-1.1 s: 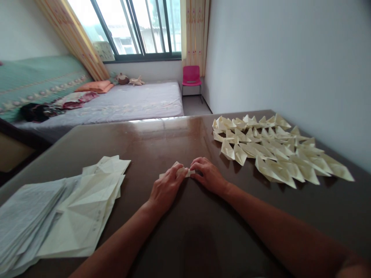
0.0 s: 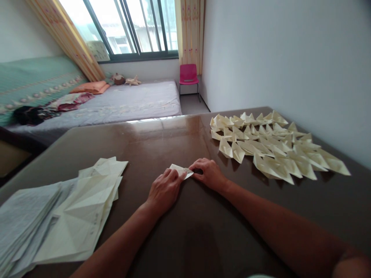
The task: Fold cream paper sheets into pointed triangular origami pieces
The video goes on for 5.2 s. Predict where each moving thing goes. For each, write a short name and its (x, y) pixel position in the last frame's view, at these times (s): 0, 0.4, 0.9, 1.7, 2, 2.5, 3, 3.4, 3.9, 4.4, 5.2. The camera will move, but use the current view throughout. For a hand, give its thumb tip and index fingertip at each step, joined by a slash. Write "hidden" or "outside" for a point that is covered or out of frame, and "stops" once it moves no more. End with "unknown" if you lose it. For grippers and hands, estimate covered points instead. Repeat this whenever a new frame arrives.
small folded cream paper: (181, 171) (179, 171) (179, 170) (180, 171) (177, 170) (176, 171) (180, 173) (178, 175) (181, 176) (181, 170) (188, 179)
left hand: (181, 182)/(186, 173) (180, 181)/(187, 171) (182, 179)/(185, 171) (179, 179)/(182, 173) (179, 180)/(179, 180) (179, 180)/(182, 176) (175, 173)/(176, 162) (177, 176)/(177, 163) (176, 175)/(179, 165) (188, 186)/(189, 180) (179, 194)/(183, 193)
right hand: (191, 174)/(190, 172) (190, 177)/(189, 178) (190, 173)/(192, 175) (189, 173)/(187, 172) (187, 176)/(185, 176) (187, 180)/(182, 180) (188, 171)/(186, 166) (187, 173)/(184, 172) (187, 175)/(185, 175) (190, 178)/(189, 177) (193, 168)/(192, 164)

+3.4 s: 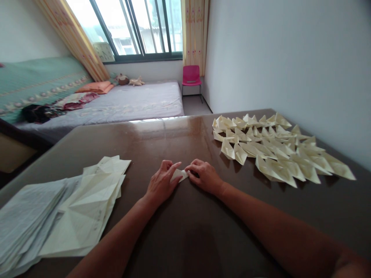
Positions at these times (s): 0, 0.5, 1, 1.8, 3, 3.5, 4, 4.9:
small folded cream paper: (180, 175) (183, 175) (183, 169) (190, 179) stops
left hand: (180, 176)/(180, 163) (179, 175)/(182, 165) (190, 186)/(191, 180) (181, 193)/(185, 192) (191, 189)/(191, 174) stops
right hand: (189, 173)/(186, 172) (189, 175)/(187, 175) (192, 178)/(191, 177) (195, 168)/(194, 165) (192, 170)/(193, 166) (194, 166)/(195, 166) (192, 169)/(189, 165) (192, 176)/(187, 173)

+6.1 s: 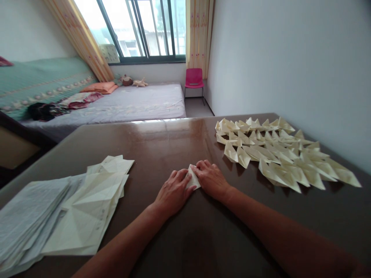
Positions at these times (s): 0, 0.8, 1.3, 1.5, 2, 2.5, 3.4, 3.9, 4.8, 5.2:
small folded cream paper: (193, 178) (189, 184) (188, 186) (186, 186) (187, 187) (194, 193) (193, 181) (191, 181) (188, 173) (187, 174)
left hand: (194, 187)/(193, 176) (189, 186)/(189, 167) (186, 184)/(186, 166) (185, 177)/(184, 169) (184, 171)/(182, 177) (188, 175)/(186, 177) (189, 177)/(189, 179) (191, 180)/(189, 183) (189, 182)/(189, 180) (186, 180)/(186, 179)
right hand: (197, 175)/(190, 167) (192, 180)/(188, 164) (193, 186)/(198, 183) (192, 182)/(194, 180) (190, 176)/(186, 172) (188, 176)/(188, 179) (193, 167)/(193, 173) (192, 168)/(190, 172) (191, 179)/(183, 165) (191, 179)/(185, 169)

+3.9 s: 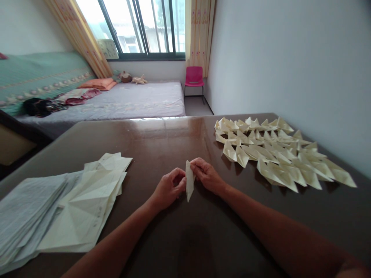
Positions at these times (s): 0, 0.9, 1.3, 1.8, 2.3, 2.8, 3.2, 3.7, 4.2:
small folded cream paper: (190, 180) (187, 171) (185, 173) (188, 179) (185, 178) (192, 183) stops
left hand: (189, 179)/(188, 181) (188, 181)/(187, 179) (184, 178)/(185, 178) (181, 178)/(182, 172) (175, 182)/(180, 177) (182, 187)/(185, 186) (180, 188)/(184, 185) (184, 190)/(185, 189) (185, 191)/(188, 188)
right hand: (191, 167)/(188, 170) (190, 178)/(182, 164) (190, 178)/(184, 167) (194, 175)/(190, 169) (199, 175)/(190, 172) (192, 178)/(188, 174) (195, 179)/(190, 178) (199, 180)/(189, 180) (202, 180)/(189, 179)

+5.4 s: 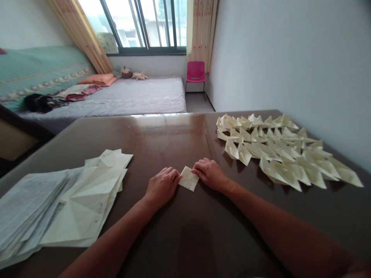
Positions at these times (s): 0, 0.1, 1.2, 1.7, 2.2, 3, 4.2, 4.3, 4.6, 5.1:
small folded cream paper: (188, 178) (189, 179) (190, 179) (186, 183) (185, 167) (186, 172) stops
left hand: (181, 176)/(178, 181) (182, 175)/(177, 180) (176, 189)/(184, 183) (182, 178)/(183, 173) (180, 171)/(178, 172) (181, 178)/(181, 180) (175, 183)/(181, 178) (174, 183)/(181, 179) (176, 180)/(179, 179) (178, 174)/(183, 173)
right hand: (192, 171)/(195, 173) (191, 170)/(195, 173) (197, 171)/(200, 171) (190, 181)/(194, 178) (190, 174)/(193, 167) (193, 176)/(191, 177) (202, 184)/(194, 176) (203, 186)/(195, 179) (198, 180)/(196, 179) (191, 176)/(187, 163)

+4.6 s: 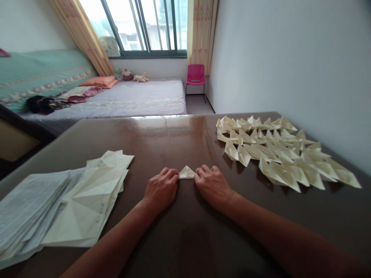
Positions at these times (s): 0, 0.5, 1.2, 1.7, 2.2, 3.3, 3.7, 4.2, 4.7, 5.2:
small folded cream paper: (187, 173) (188, 173) (191, 168) (188, 173) (187, 175) (190, 175) (188, 173) (190, 177) (190, 179) (190, 181)
left hand: (176, 182)/(180, 180) (179, 175)/(183, 174) (179, 171)/(178, 164) (186, 176)/(187, 169) (181, 176)/(185, 170) (183, 181)/(187, 178) (187, 181)/(186, 177) (187, 184)/(187, 179) (183, 181)/(186, 180) (184, 183)/(186, 180)
right hand: (199, 181)/(197, 180) (191, 177)/(187, 164) (195, 167)/(195, 167) (192, 171)/(187, 167) (191, 173)/(186, 168) (192, 178)/(188, 163) (191, 176)/(188, 172) (191, 176)/(185, 173) (194, 179)/(189, 175) (192, 179)/(187, 177)

